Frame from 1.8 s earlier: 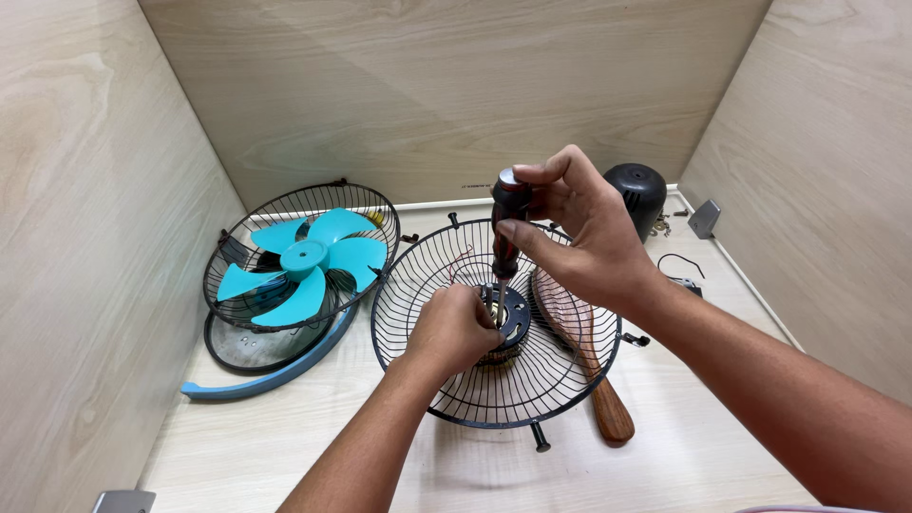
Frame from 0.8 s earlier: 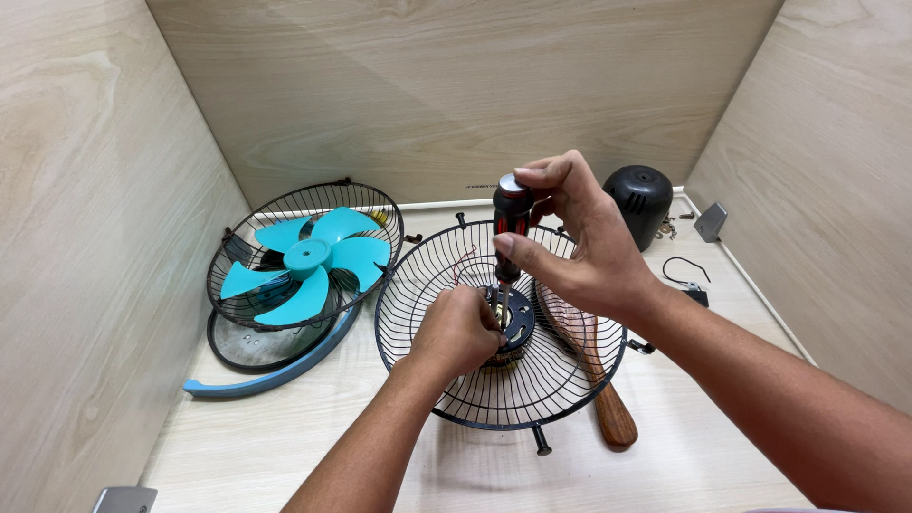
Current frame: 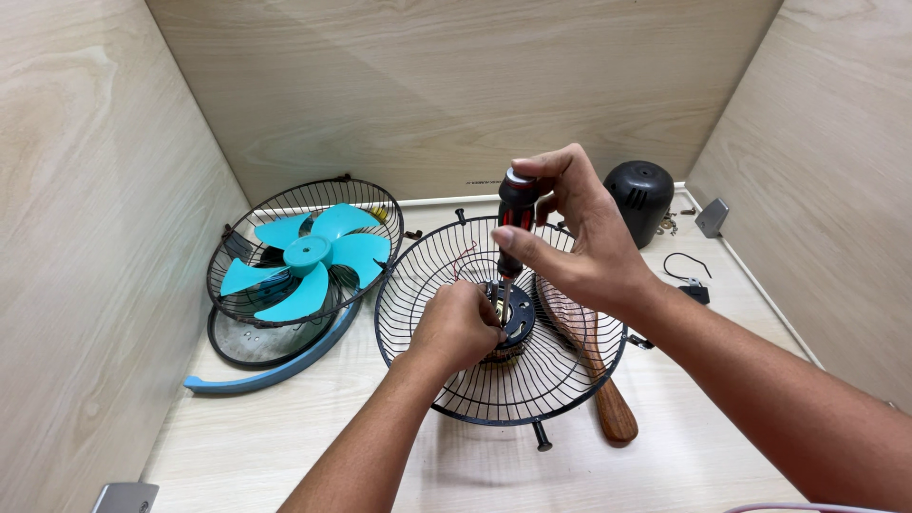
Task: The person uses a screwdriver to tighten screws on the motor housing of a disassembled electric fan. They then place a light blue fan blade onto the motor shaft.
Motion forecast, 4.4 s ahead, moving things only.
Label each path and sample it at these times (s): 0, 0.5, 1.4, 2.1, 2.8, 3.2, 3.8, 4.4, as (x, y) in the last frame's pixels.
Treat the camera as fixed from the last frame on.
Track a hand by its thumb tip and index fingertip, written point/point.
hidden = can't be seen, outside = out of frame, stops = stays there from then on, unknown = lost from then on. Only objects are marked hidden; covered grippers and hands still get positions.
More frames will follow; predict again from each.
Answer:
right hand: (497, 235)/(517, 174) (507, 222)/(527, 180) (505, 224)/(528, 180) (509, 230)/(526, 179) (491, 248)/(517, 183) (489, 245)/(511, 185) (510, 223)/(528, 187) (489, 240)/(513, 182)

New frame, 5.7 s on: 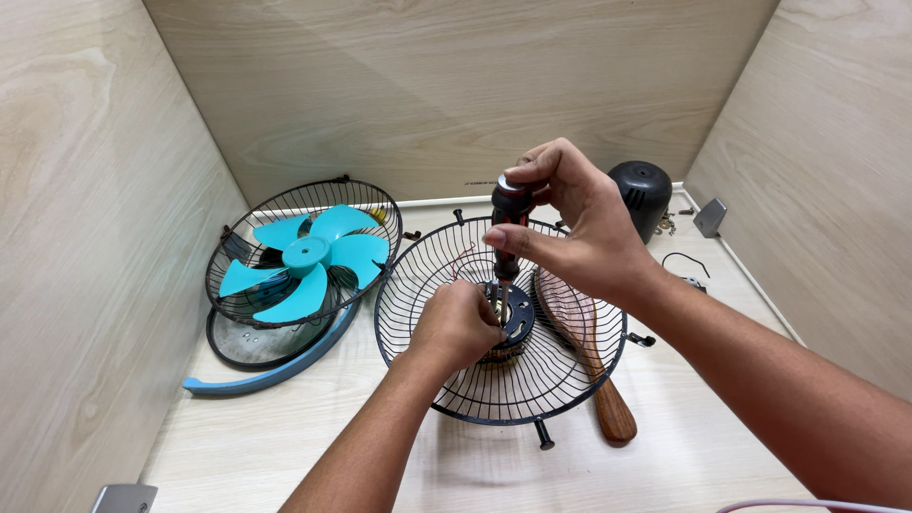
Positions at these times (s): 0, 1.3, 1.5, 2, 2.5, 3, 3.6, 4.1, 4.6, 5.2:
right hand: (490, 240)/(508, 185) (503, 231)/(513, 185) (496, 233)/(511, 188) (495, 241)/(515, 191) (505, 232)/(514, 180) (504, 229)/(511, 185) (489, 246)/(506, 188) (494, 234)/(507, 186) (503, 225)/(515, 186) (496, 243)/(517, 189)

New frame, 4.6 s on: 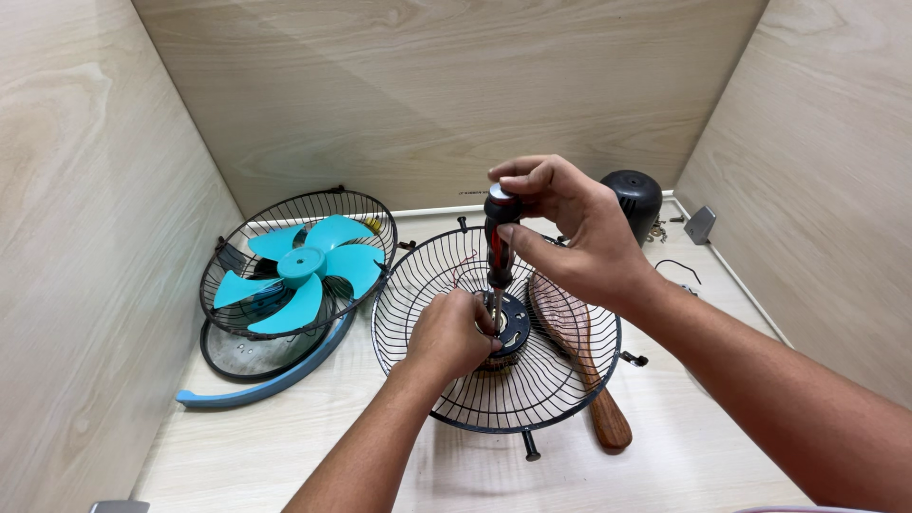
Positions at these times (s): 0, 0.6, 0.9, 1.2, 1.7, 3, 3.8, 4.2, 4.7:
right hand: (499, 236)/(510, 197) (492, 253)/(512, 200) (492, 248)/(508, 197) (492, 242)/(508, 196) (490, 249)/(505, 196) (491, 246)/(502, 191) (486, 254)/(506, 203) (488, 245)/(507, 201) (497, 233)/(513, 197)

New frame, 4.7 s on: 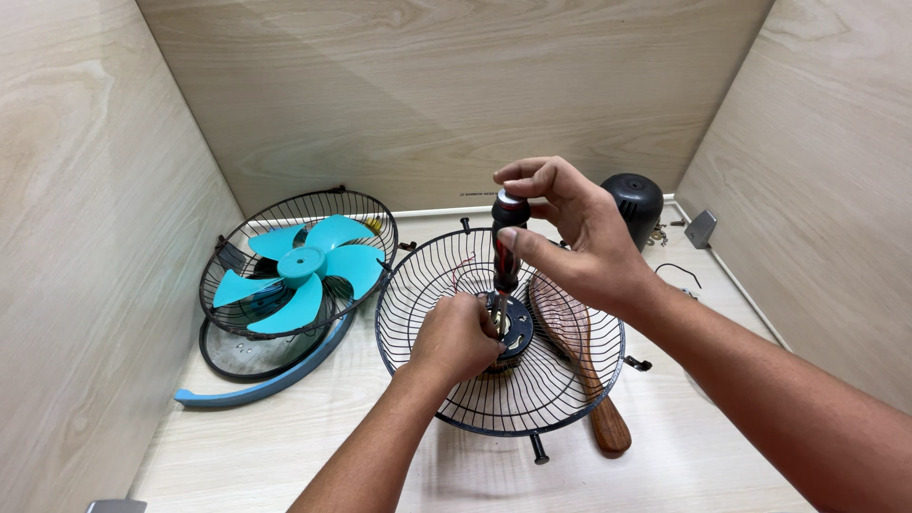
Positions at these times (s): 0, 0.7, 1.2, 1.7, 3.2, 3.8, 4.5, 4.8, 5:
right hand: (501, 236)/(519, 201) (490, 251)/(510, 203) (489, 263)/(506, 205) (495, 253)/(506, 202) (490, 243)/(504, 201) (475, 259)/(496, 202) (480, 247)/(511, 196) (485, 244)/(502, 197) (481, 250)/(504, 200)

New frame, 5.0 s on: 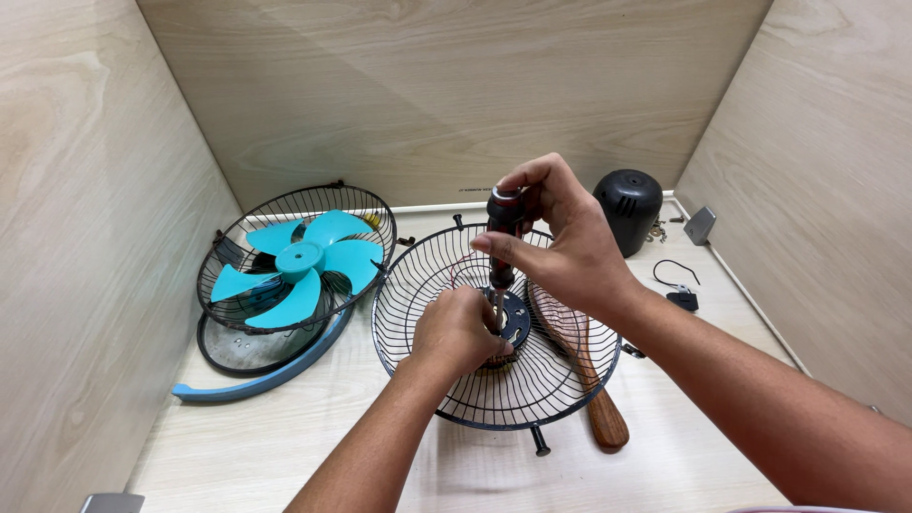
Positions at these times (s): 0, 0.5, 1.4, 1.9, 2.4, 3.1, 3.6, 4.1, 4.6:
left hand: (509, 356)/(492, 339) (510, 357)/(493, 338) (510, 357)/(494, 336) (509, 358)/(493, 337) (511, 360)/(485, 321) (515, 363)/(487, 296) (511, 378)/(485, 307) stops
right hand: (481, 244)/(504, 194) (475, 250)/(497, 196) (492, 240)/(500, 193) (498, 242)/(507, 204) (500, 243)/(509, 195) (504, 251)/(516, 195) (516, 248)/(520, 198) (509, 247)/(513, 196) (492, 250)/(503, 200)

